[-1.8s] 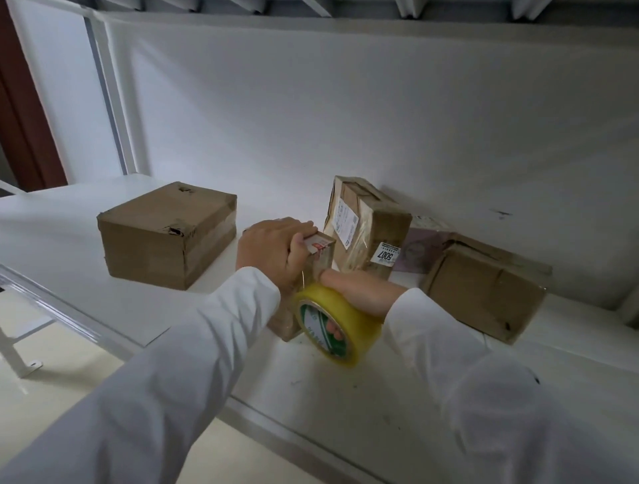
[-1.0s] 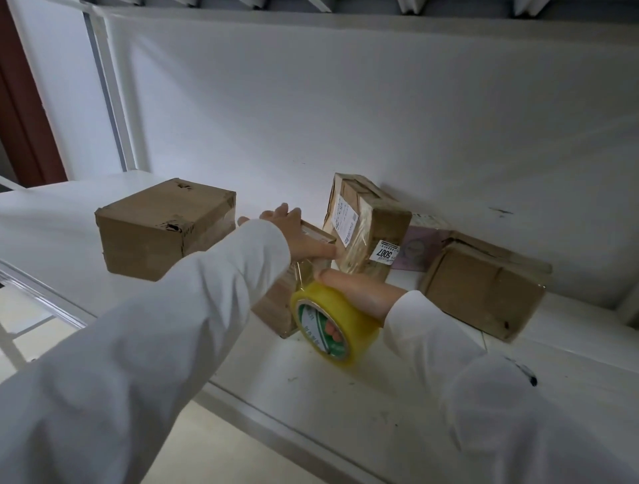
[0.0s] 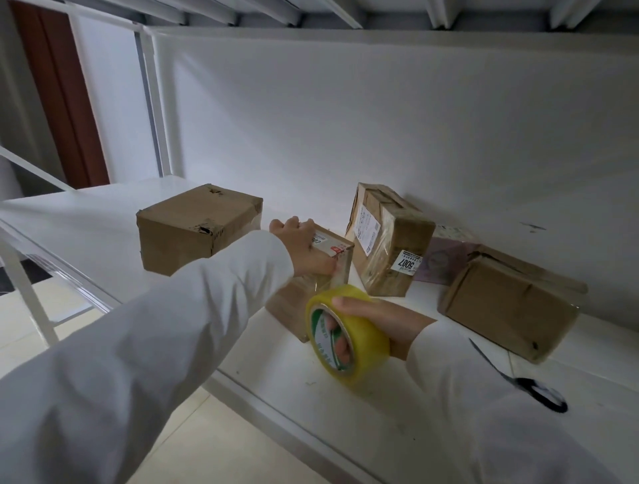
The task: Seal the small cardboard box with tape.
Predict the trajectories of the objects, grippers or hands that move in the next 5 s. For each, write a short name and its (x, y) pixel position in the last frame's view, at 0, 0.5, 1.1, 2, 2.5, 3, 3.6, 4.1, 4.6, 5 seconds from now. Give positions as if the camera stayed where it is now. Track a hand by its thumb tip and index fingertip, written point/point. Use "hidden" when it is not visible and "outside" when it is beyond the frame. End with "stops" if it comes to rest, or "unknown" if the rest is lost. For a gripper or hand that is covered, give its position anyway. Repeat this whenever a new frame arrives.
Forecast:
small cardboard box: (308, 282) (308, 290) (336, 334) (341, 330) (344, 329) (350, 333) (337, 330) (339, 326) stops
yellow tape roll: (345, 334) (381, 310) (344, 254) (472, 421) (452, 415) (455, 429) (452, 372) (460, 363) (454, 356) (464, 360)
left hand: (337, 266)/(312, 229) (338, 244)/(312, 218) (305, 273)/(301, 282) (356, 279)/(346, 263) (351, 312)/(348, 260) (388, 342)/(392, 273) (380, 333)/(363, 268) (388, 330)/(355, 271) stops
right hand: (329, 299)/(324, 319) (357, 286)/(358, 282) (356, 213)/(344, 234) (386, 303)/(392, 320) (408, 322)/(409, 342) (403, 323)/(414, 360) (428, 299)/(428, 315) (417, 335)/(412, 295) (433, 332)/(417, 290) (507, 391)/(530, 370)

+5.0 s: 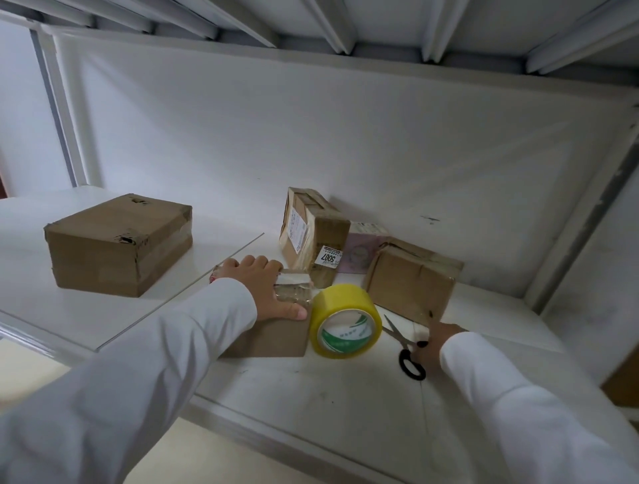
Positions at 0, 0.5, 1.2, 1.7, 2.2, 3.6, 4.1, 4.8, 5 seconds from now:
small cardboard box: (268, 314) (265, 315) (265, 314) (267, 313) (266, 314) (265, 306) (271, 302) (250, 280) (250, 280)
yellow tape roll: (344, 321) (344, 321) (344, 321) (344, 321) (344, 321) (370, 313) (372, 318) (381, 297) (381, 292)
black-handled scissors: (407, 347) (421, 294) (384, 355) (332, 330) (371, 325) (408, 344) stops
left hand: (309, 313)/(281, 267) (308, 310)/(281, 266) (310, 308)/(278, 266) (310, 308)/(277, 267) (311, 307)/(278, 268) (329, 304)/(315, 260) (320, 287)/(322, 261) (370, 305)/(364, 286) (365, 299)/(363, 285)
right hand: (408, 352)/(427, 334) (395, 290)/(407, 315) (377, 331)/(358, 385) (316, 303)/(306, 354) (377, 300)/(354, 359) (366, 308)/(356, 270) (367, 327)/(366, 291) (359, 303)/(376, 296) (357, 298)/(378, 290)

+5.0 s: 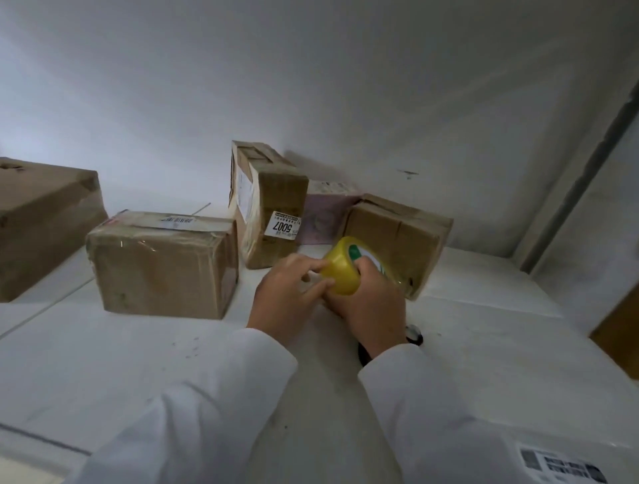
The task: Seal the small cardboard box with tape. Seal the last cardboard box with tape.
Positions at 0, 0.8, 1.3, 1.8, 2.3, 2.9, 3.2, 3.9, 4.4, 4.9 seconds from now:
yellow tape roll: (350, 266) (344, 270) (340, 273) (334, 273) (345, 266) (343, 270) (345, 270) (363, 272) (374, 284) (291, 288)
left hand: (330, 278)/(327, 259) (350, 287)/(336, 248) (335, 282)/(325, 259) (337, 277)/(318, 237) (345, 279)/(341, 268) (327, 276)/(329, 264) (333, 284)/(335, 276) (340, 305)/(357, 289) (239, 299)/(254, 304) (147, 262)/(134, 214)
right hand: (319, 277)/(347, 264) (322, 285)/(345, 270) (316, 289)/(340, 273) (313, 286)/(329, 266) (331, 273)/(346, 261) (321, 277)/(344, 260) (324, 277)/(343, 256) (340, 276)/(354, 266) (354, 260)/(369, 251) (276, 258)/(293, 235)

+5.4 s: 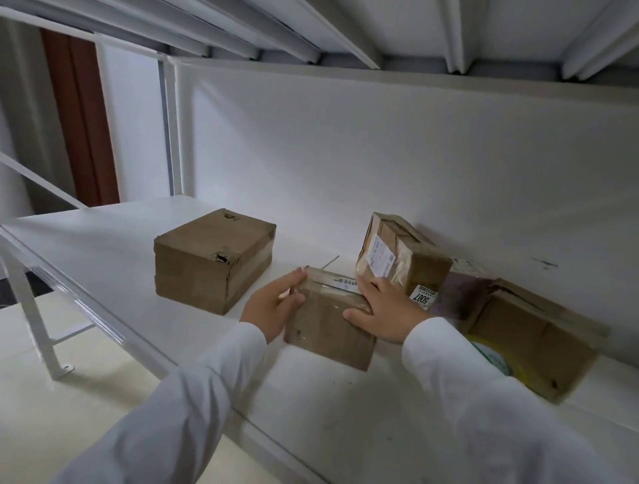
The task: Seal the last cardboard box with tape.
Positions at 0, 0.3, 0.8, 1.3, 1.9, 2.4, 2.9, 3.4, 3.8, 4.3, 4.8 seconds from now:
small cardboard box: (332, 319) (331, 279) (337, 259) stops
yellow tape roll: (494, 361) (494, 361) (494, 361) (478, 373) (483, 375) (596, 381) outside (587, 423) (564, 443) (503, 425) (471, 444)
larger cardboard box with torn corners: (215, 259) (215, 259) (221, 256) (246, 255) (247, 274) (340, 349) (352, 360) (352, 360) (352, 360) (352, 360) (341, 349)
left hand: (299, 295)/(303, 265) (276, 264)/(268, 238) (239, 266)/(179, 220) (259, 262)/(259, 252) (264, 242)/(260, 247) (374, 361)/(354, 357) (476, 264)/(465, 302) (446, 284)/(441, 301) (375, 281)/(371, 298) (346, 318)/(334, 320) (332, 315)/(305, 275)
right hand: (341, 308)/(355, 271) (334, 262)/(356, 242) (384, 281)/(392, 289) (473, 407)/(476, 365) (456, 361)/(472, 343) (517, 302)/(518, 319) (490, 293)/(486, 314) (456, 288)/(465, 328) (445, 296)/(456, 345) (410, 310)/(427, 316) (384, 332)/(411, 349)

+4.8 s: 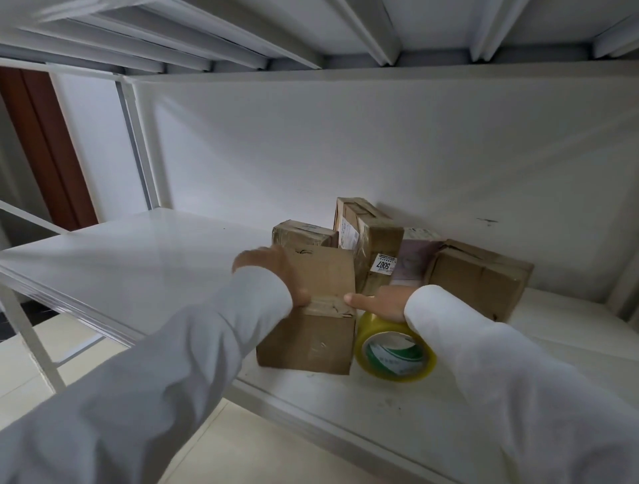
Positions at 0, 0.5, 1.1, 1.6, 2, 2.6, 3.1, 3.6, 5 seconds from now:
yellow tape roll: (395, 348) (391, 349) (391, 347) (381, 321) (302, 247) (306, 255) (345, 320) (339, 327) (342, 327)
larger cardboard box with torn corners: (309, 309) (308, 310) (309, 309) (302, 311) (314, 312) (316, 306) (320, 288) (323, 286) (308, 287)
left hand: (300, 285)/(275, 257) (348, 291)/(335, 271) (338, 291)/(313, 264) (299, 281)/(285, 277) (252, 252)/(269, 268) (318, 305)/(252, 243) (302, 318)/(280, 247) (310, 244)/(296, 255) (280, 242)/(266, 260)
right hand: (344, 292)/(373, 305) (344, 290)/(365, 314) (348, 286)/(365, 305) (374, 287)/(364, 301) (288, 192)/(294, 223) (282, 197)/(294, 227) (315, 266)/(321, 276) (318, 273)/(334, 303) (321, 277)/(328, 301)

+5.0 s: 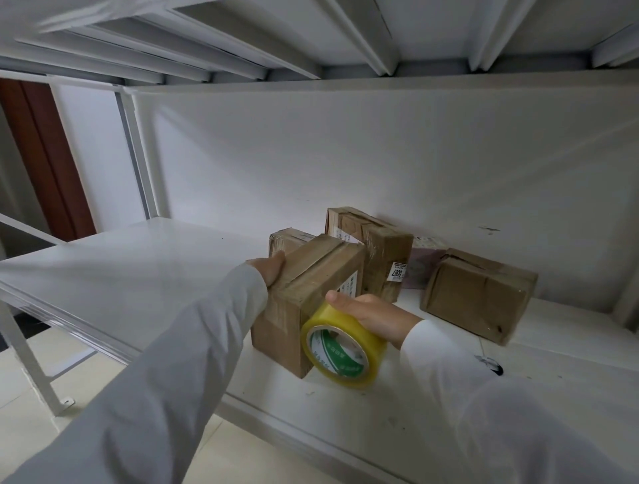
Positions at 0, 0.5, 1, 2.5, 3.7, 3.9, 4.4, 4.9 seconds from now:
yellow tape roll: (343, 344) (345, 347) (316, 291) (354, 296) (386, 350) (365, 269) (336, 245) (363, 268)
larger cardboard box with torn corners: (308, 299) (309, 300) (352, 371) (374, 336) (362, 306) (365, 320) (365, 315) (371, 313)
left hand: (278, 253)/(265, 271) (289, 253)/(265, 270) (289, 298)/(299, 301) (356, 349)/(301, 258) (324, 279)/(316, 274) (315, 292)/(315, 301) (362, 336)/(306, 250) (357, 325)/(306, 256)
right hand: (321, 291)/(328, 314) (319, 293)/(327, 314) (311, 264)/(310, 268) (310, 254)/(336, 254) (355, 323)/(362, 322) (363, 243)/(348, 250) (346, 188)/(334, 223) (338, 218)/(344, 249)

